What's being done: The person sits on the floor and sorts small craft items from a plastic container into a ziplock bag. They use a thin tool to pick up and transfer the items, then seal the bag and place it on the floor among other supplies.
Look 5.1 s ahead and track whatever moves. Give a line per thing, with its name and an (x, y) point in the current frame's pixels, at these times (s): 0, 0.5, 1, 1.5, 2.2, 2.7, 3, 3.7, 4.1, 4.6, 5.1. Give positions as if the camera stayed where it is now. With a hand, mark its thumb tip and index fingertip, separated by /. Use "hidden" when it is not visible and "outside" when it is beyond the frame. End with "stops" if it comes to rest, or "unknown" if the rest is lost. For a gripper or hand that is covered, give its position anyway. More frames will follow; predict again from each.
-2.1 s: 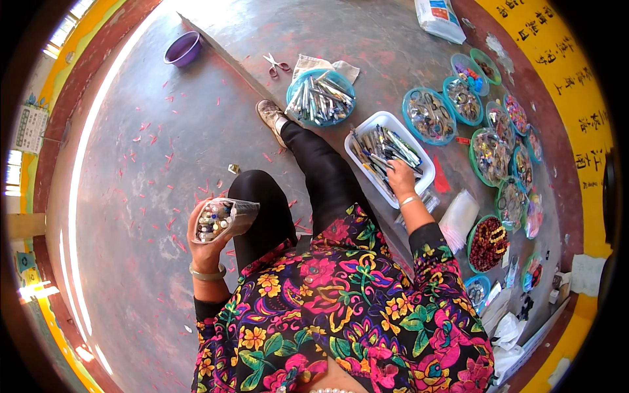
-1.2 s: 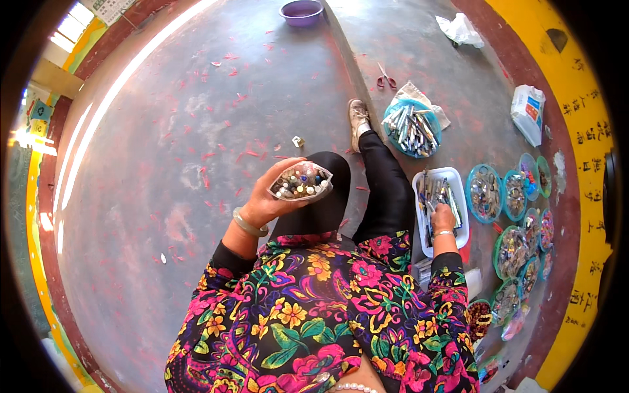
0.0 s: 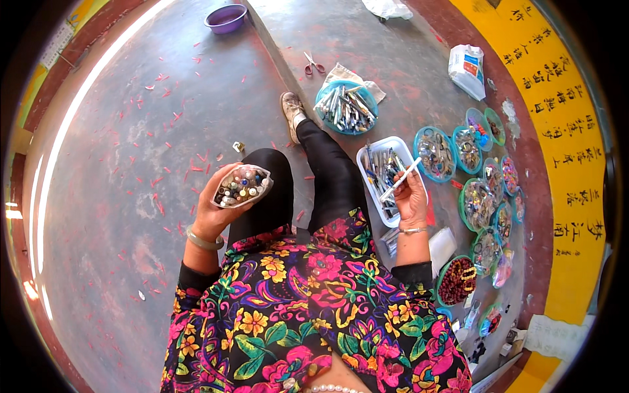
clear ziplock bag full of pens: (242, 187) (242, 185) (246, 182) (247, 183) (245, 181) (243, 183) (241, 182) (233, 181) (234, 180) (236, 177) (229, 184)
slim white pen: (400, 180) (348, 223) (340, 174) (277, 167) (251, 182) (239, 183) (237, 186) hidden hidden hidden hidden
left hand: (251, 205)/(239, 164) (251, 206)/(239, 164) (253, 202)/(242, 160) (255, 202)/(246, 159) (256, 207)/(245, 157) (255, 204)/(244, 156) (254, 201)/(243, 155) (253, 198)/(244, 150) (253, 198)/(243, 149) (254, 196)/(244, 150) (246, 194)/(237, 154)
right hand: (409, 173)/(408, 166) (348, 226)/(341, 216) (335, 175)/(378, 120) (289, 164)/(318, 113) (264, 179)/(264, 147) (249, 180)/(240, 163) (247, 185)/(237, 176) (243, 186)/(235, 182) (246, 182)/(237, 179) (251, 184)/(238, 182) (250, 198)/(236, 188)

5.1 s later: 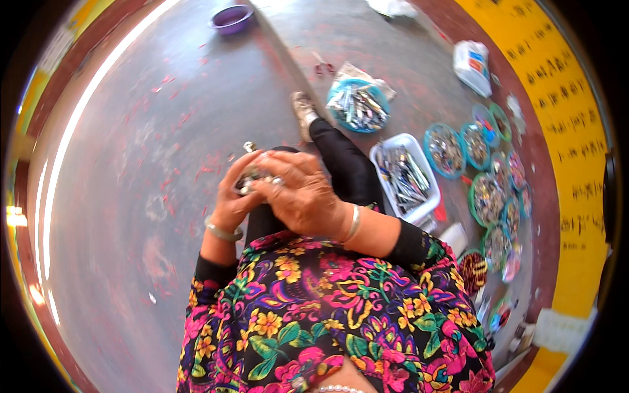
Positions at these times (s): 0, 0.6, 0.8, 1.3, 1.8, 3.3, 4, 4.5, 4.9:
clear ziplock bag full of pens: (254, 181) (267, 181) (269, 180) (266, 180) (265, 181) (268, 177) stops
pink and white patterned pen: hidden hidden hidden hidden (396, 200) (352, 161) (282, 165) (273, 164) (273, 164)
right hand: (277, 195)/(263, 184) (410, 187)/(412, 182) (393, 183)/(397, 177) (418, 177)/(419, 175) (416, 180)/(415, 171) (373, 153)/(397, 116) (289, 162)/(291, 130) (281, 156)/(282, 124) (280, 161)/(278, 136)

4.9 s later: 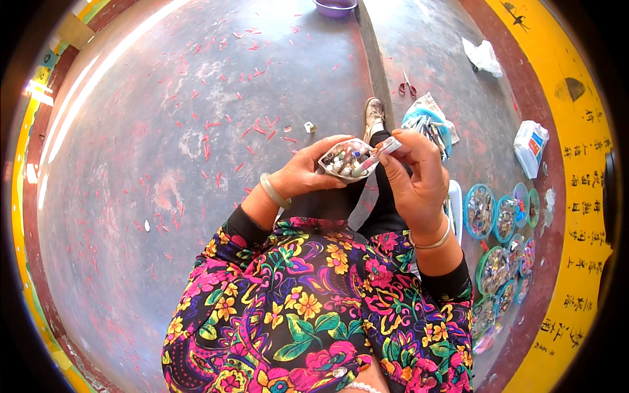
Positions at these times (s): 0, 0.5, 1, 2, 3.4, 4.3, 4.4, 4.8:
clear ziplock bag full of pens: (348, 160) (345, 160) (342, 157) (340, 159) (360, 186) (443, 286) (434, 293) (424, 283)
pink and white patterned pen: (376, 156) (366, 156) (355, 164) hidden hidden hidden hidden hidden
left hand: (346, 184)/(356, 137) (344, 187)/(354, 137) (343, 183)/(350, 134) (342, 181)/(348, 133) (344, 205)/(356, 149) (368, 199)/(377, 186) (366, 199)/(375, 187) (365, 200)/(373, 190)
right hand: (381, 157)/(394, 135) (369, 161)/(379, 139) (361, 168)/(362, 157) (354, 178)/(348, 164) (338, 202)/(348, 166) (435, 288)/(440, 285) (427, 291)/(431, 290) (420, 283)/(421, 281)

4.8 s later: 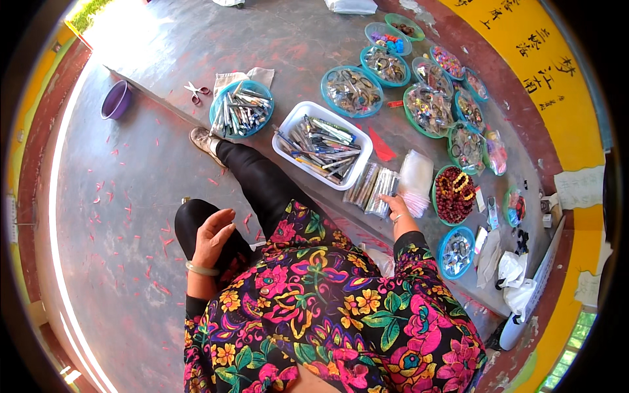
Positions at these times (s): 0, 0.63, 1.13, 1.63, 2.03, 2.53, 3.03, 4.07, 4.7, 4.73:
clear ziplock bag with red seal line: hidden hidden hidden hidden hidden hidden hidden (434, 159) (346, 130) (333, 130)
right hand: (380, 194)/(381, 191) (389, 201)/(399, 195) (416, 197)/(415, 194) (418, 194)/(418, 196) (415, 197)/(413, 195) (419, 197)/(419, 196) (420, 194)/(419, 194) (442, 170)/(443, 172) (351, 139)/(346, 143) (335, 142)/(330, 147)

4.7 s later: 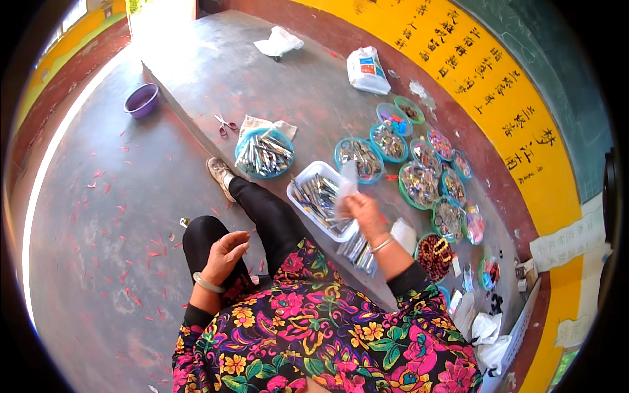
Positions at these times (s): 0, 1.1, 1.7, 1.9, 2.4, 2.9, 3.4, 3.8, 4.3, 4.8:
clear ziplock bag with red seal line: (347, 187) (238, 244) (235, 246) (244, 250) (245, 236) (249, 250) (249, 242) (249, 237) (250, 237) (244, 232)
gray and cream pen: hidden hidden hidden hidden hidden hidden hidden (298, 191) (328, 179) (295, 259)
left hand: (246, 247)/(246, 234) (233, 252)/(238, 248) (218, 253)/(221, 230) (234, 257)/(238, 247) (228, 250)/(226, 242) (236, 267)/(242, 258) (229, 248)/(232, 240) (231, 245)/(232, 236) (233, 244)/(234, 235) (228, 238)/(229, 232)
right hand: (347, 197)/(342, 200) (244, 241)/(244, 243) (250, 250)/(249, 247) (258, 244)/(256, 240) (265, 241)/(257, 235) (268, 248)/(260, 245) (303, 211)/(301, 208) (298, 191)/(301, 186) (336, 174)/(334, 173) (300, 262)/(289, 261)

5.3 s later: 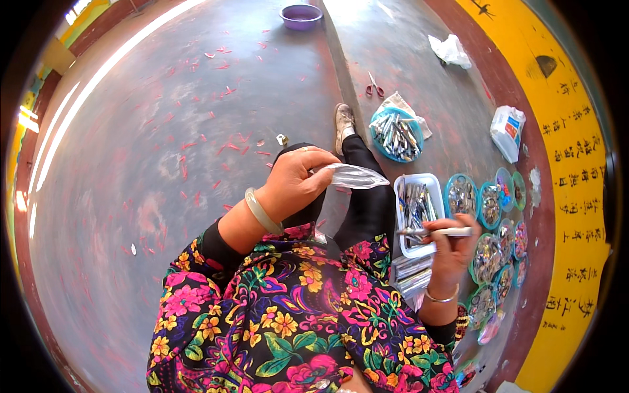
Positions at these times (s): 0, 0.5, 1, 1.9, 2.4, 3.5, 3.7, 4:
clear ziplock bag with red seal line: (352, 179) (325, 192) (323, 200) (322, 209) (320, 214) (330, 190) (335, 191) (338, 198)
gray and cream pen: (434, 232) (341, 187) (329, 191) (327, 194) (318, 201) (303, 176) (307, 176) (315, 180)
left hand: (330, 167)/(336, 163) (305, 184)/(310, 182) (318, 182)/(324, 189) (321, 213)/(327, 207) (327, 218)/(335, 213) (312, 185)/(312, 182) (316, 189)/(320, 182) (321, 187)/(326, 178)
right hand: (439, 234)/(455, 215) (364, 189)/(362, 169) (336, 189)/(335, 176) (344, 189)/(346, 179) (336, 194)/(334, 187) (357, 186)/(354, 186) (359, 190)/(356, 187) (361, 203)/(358, 199)

